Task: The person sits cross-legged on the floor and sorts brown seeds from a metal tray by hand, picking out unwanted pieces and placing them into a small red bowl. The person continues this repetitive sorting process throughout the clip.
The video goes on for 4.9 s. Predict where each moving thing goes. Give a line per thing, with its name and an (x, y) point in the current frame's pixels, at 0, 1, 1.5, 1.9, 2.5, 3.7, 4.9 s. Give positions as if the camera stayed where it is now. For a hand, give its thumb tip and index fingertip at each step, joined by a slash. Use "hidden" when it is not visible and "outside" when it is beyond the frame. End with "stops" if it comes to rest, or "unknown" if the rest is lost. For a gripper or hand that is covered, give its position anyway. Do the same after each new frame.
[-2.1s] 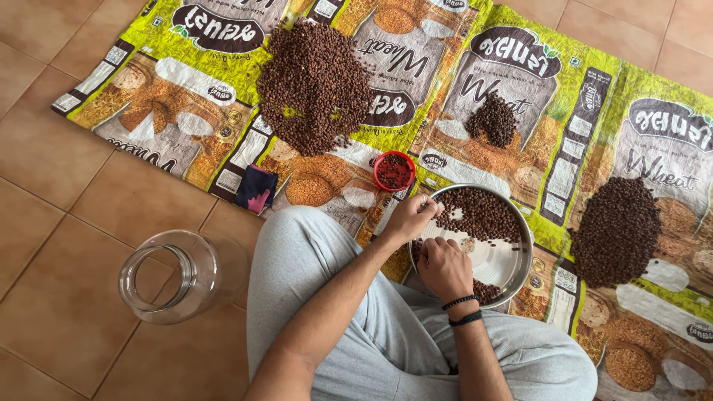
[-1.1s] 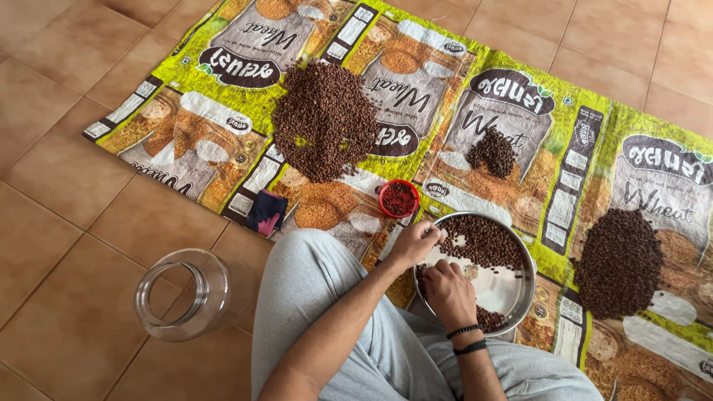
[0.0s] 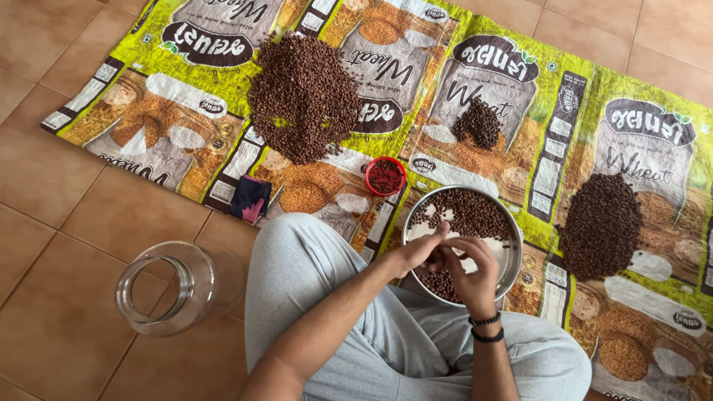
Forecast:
left hand: (442, 224)/(440, 263) (373, 142)/(387, 145) (393, 149)/(395, 146) (421, 229)/(421, 226) (419, 236)/(420, 238) (430, 238)/(437, 239) (438, 244)/(446, 245)
right hand: (451, 250)/(450, 241) (477, 253)/(476, 247) (480, 252)/(481, 246) (469, 258)/(468, 244) (466, 259)/(459, 240) (514, 281)/(499, 268) (470, 259)/(461, 236)

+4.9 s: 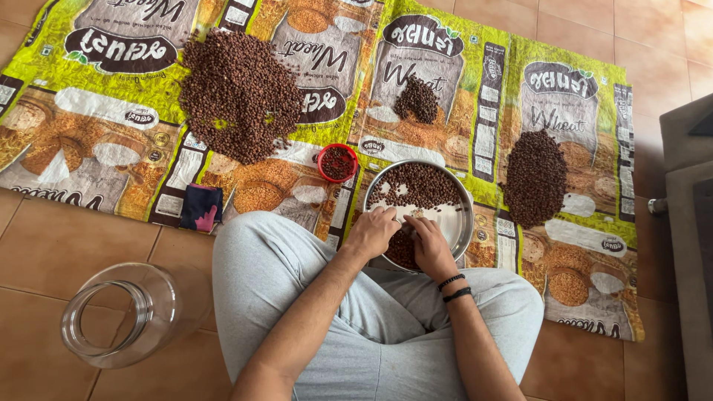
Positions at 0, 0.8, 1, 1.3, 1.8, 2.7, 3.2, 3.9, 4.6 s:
left hand: (386, 229)/(394, 229) (384, 229)/(392, 229) (383, 230)/(391, 231) (385, 230)/(392, 230) (386, 231)/(392, 231) (419, 231)/(418, 239) (397, 210)/(398, 193) (398, 209)/(401, 209) (396, 213)/(401, 209)
right hand: (418, 238)/(406, 218) (410, 246)/(407, 241) (409, 246)/(406, 242) (409, 247)/(407, 242) (410, 248)/(409, 244) (436, 220)/(434, 211) (427, 205)/(418, 196) (430, 205)/(429, 200) (418, 213)/(419, 208)

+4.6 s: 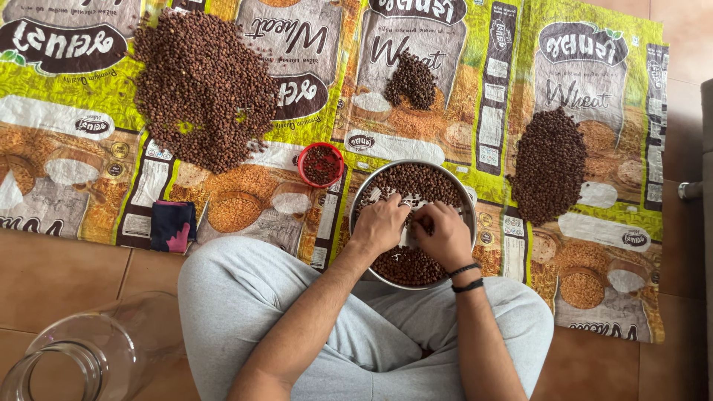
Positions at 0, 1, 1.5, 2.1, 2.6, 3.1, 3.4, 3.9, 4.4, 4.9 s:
left hand: (394, 217)/(400, 211) (401, 208)/(398, 208) (397, 211)/(398, 215) (379, 186)/(381, 194) (404, 211)/(403, 207) (408, 210)/(408, 207) (418, 202)/(416, 202) (414, 202)/(412, 206) (409, 203)/(410, 209) (408, 179)/(408, 189)
right hand: (419, 224)/(420, 218) (418, 224)/(419, 219) (424, 218)/(424, 213) (422, 215)/(424, 212) (427, 212)/(425, 207) (445, 206)/(443, 203) (443, 209)/(443, 205) (438, 214)/(441, 211) (467, 209)/(459, 203) (466, 220)/(457, 212)

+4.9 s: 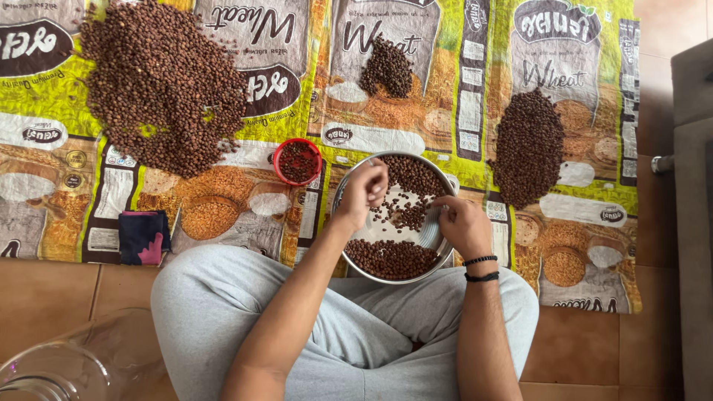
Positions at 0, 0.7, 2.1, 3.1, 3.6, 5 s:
left hand: (383, 170)/(384, 182) (395, 208)/(390, 204) (411, 212)/(415, 213) (379, 176)/(381, 186) (403, 209)/(407, 211) (397, 207)/(392, 206)
right hand: (444, 209)/(435, 201) (437, 211)/(433, 206) (432, 214)/(429, 209) (426, 218)/(427, 215) (442, 212)/(441, 211) (417, 224)/(414, 218)

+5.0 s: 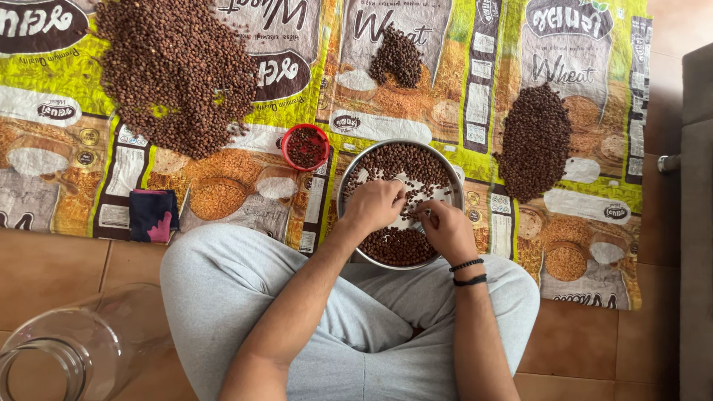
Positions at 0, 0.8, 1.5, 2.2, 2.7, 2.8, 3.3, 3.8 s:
left hand: (404, 199)/(399, 198) (413, 188)/(414, 216) (402, 202)/(400, 229) (407, 205)/(408, 230) (347, 174)/(343, 175) (346, 164)/(346, 170) (348, 177)/(347, 179) (338, 181)/(341, 179)
right hand: (423, 216)/(421, 210) (460, 210)/(460, 208) (407, 232)/(397, 224) (419, 227)/(416, 227) (406, 212)/(407, 211) (405, 213)/(406, 212) (419, 209)/(415, 208) (356, 186)/(358, 182)

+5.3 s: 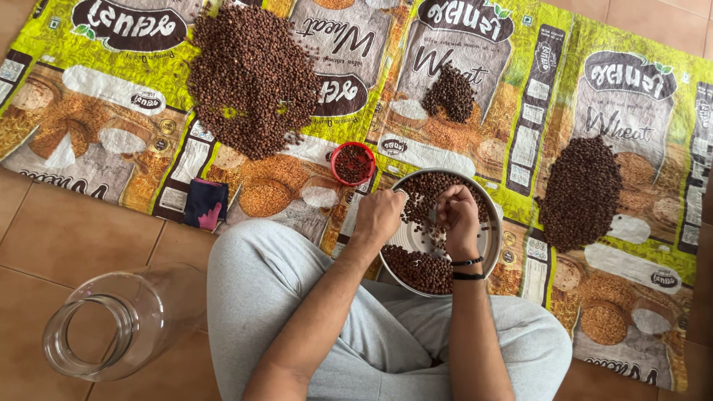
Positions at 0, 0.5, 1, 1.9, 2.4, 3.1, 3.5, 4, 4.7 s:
batch of loose brown seeds: (436, 227) (437, 225) (437, 223) (436, 221) (461, 275) (461, 275) (461, 275) (461, 275) (469, 284)
left hand: (388, 201)/(391, 208) (389, 193)/(390, 197) (388, 194)/(389, 200) (384, 174)/(388, 188) (451, 264)/(459, 296) (342, 115)/(351, 133) (348, 117)/(368, 125) (363, 128)/(367, 122) (391, 213)/(393, 212)
right hand: (451, 204)/(448, 199) (437, 207)/(430, 201) (450, 213)/(442, 205) (449, 225)/(438, 215) (445, 289)/(437, 278) (498, 250)/(495, 245) (502, 247)/(500, 241) (480, 252)/(493, 230) (478, 252)/(476, 233)

